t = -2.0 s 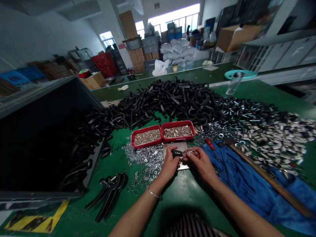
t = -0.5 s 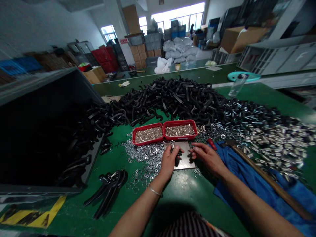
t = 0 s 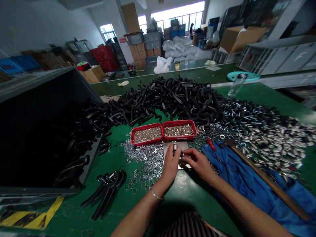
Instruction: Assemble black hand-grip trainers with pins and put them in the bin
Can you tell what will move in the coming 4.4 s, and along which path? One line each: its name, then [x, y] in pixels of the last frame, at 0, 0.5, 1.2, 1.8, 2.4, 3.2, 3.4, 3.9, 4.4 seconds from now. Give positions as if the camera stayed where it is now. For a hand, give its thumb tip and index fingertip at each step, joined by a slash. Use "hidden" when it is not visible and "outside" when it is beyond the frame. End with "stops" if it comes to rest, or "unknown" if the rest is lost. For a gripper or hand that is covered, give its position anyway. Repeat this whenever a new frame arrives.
black grip handle with spring mount: [179, 159] [172, 156] [177, 161] [177, 156] [177, 152] [178, 159] [179, 159] [175, 161] [179, 166]
steel spring with adjusting bolt: [175, 148] [166, 141] [170, 145] [173, 146] [176, 148] [178, 152] [174, 149] [173, 156] [179, 160]
left hand: [180, 148]/[179, 150] [173, 141]/[173, 143] [175, 143]/[175, 147] unknown
right hand: [184, 158]/[184, 154] [222, 140]/[216, 138] [223, 125]/[227, 126] [186, 153]/[185, 149] [183, 154]/[184, 163] [182, 156]/[180, 169] [180, 160]/[182, 163] [181, 160]/[180, 169] [185, 164]/[181, 175]

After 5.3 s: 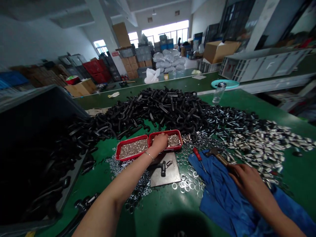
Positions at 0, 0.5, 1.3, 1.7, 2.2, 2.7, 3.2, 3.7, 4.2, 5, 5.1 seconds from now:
black grip handle with spring mount: [156, 167] [161, 170] [162, 170] [160, 168] [169, 179] [173, 178] [172, 185] [169, 197] [167, 199] [166, 206] [165, 212]
black hooked grip handle: hidden hidden hidden hidden hidden hidden [144, 169] [143, 195] [147, 187] [147, 193] [148, 195]
wooden-handled hammer: [235, 172] [241, 174] [193, 174] [196, 173] stops
steel spring with adjusting bolt: [169, 163] [169, 163] [169, 165] [167, 166] [176, 159] [178, 159] [177, 162] [167, 168] [168, 169] [171, 176] [173, 179]
left hand: [165, 140]/[168, 140] [163, 160]/[163, 161] [166, 179]/[162, 154] [166, 174]/[158, 157] [140, 144]/[143, 142] [140, 127]/[138, 124] [151, 172]/[150, 162] [155, 174]/[160, 178] [159, 176]/[162, 178] [166, 191]/[165, 178] [168, 199]/[165, 180]
right hand: [230, 172]/[228, 166] [221, 155]/[222, 162] [180, 174]/[182, 174] [183, 167]/[183, 161] [172, 163]/[171, 162] [174, 163]/[172, 166] [175, 164]/[172, 168] [163, 174]/[168, 179] [165, 173]/[169, 180] [165, 183]/[167, 187] [164, 186]/[164, 190]

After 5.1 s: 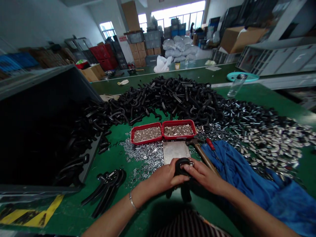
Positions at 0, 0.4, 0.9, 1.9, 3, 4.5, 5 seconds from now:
black grip handle with spring mount: [185, 188] [176, 166] [173, 162] [173, 162] [173, 162] [178, 162] [178, 163]
black hooked grip handle: [177, 170] [173, 153] [171, 152] [171, 152] [171, 152] [158, 155] [158, 155]
steel spring with adjusting bolt: [191, 163] [181, 148] [180, 153] [180, 153] [180, 153] hidden hidden
left hand: [188, 178]/[183, 163] [181, 161]/[176, 154] [168, 130]/[169, 131] [169, 128]/[174, 128] [176, 152]/[174, 152] [182, 153]/[179, 148] [182, 153]/[179, 149]
right hand: [185, 166]/[183, 170] [180, 149]/[180, 149] [176, 130]/[177, 128] [182, 126]/[177, 126] [205, 211]/[200, 217] [184, 146]/[185, 149] [192, 152]/[193, 149]

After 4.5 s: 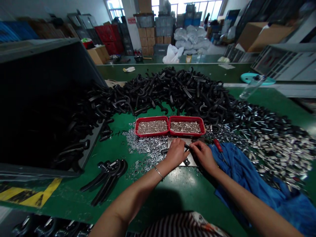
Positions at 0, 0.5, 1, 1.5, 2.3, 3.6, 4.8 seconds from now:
black grip handle with spring mount: [185, 160] [184, 161] [186, 160] [185, 160] [181, 163] [178, 159] [178, 161]
black hooked grip handle: [167, 151] [167, 151] [168, 151] [183, 150] [191, 160] [188, 157] [188, 157]
wooden-handled hammer: hidden hidden [219, 162] [213, 166] [215, 158] stops
red-handled awl: [218, 145] [218, 145] [218, 145] [218, 145] [217, 142] [190, 138] [196, 136]
left hand: [188, 152]/[185, 146] [188, 151]/[186, 146] [188, 151]/[186, 146] [181, 159]/[178, 140] [181, 157]/[179, 146] stops
right hand: [192, 144]/[191, 147] [199, 151]/[200, 149] [211, 159]/[208, 149] [206, 164]/[199, 155] [216, 143]/[221, 147] [183, 140]/[187, 142] [191, 139]/[189, 142]

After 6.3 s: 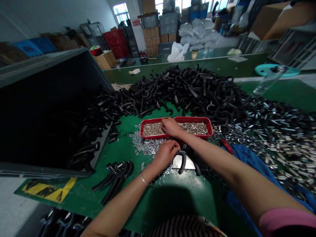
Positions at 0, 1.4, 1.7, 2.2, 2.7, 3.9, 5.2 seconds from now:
left hand: [177, 145]/[176, 146] [188, 160]/[185, 152] [163, 132]/[163, 131] [153, 127]/[154, 126] [155, 128]/[157, 127] [171, 155]/[172, 155] [186, 141]/[187, 143]
right hand: [163, 125]/[161, 126] [205, 161]/[206, 160] [200, 161]/[203, 163] [195, 156]/[198, 157] [190, 152]/[190, 155] [224, 170]/[226, 173] [225, 163]/[224, 166]

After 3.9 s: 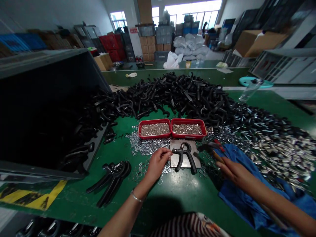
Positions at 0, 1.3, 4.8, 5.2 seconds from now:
wooden-handled hammer: [228, 169] [228, 170] [238, 178] [238, 178]
left hand: [170, 153]/[171, 153] [182, 141]/[183, 142] [152, 151]/[152, 149] [191, 143]/[189, 142]
right hand: [218, 165]/[219, 168] [218, 159]/[217, 163] [251, 153]/[253, 157] [213, 138]/[205, 135]

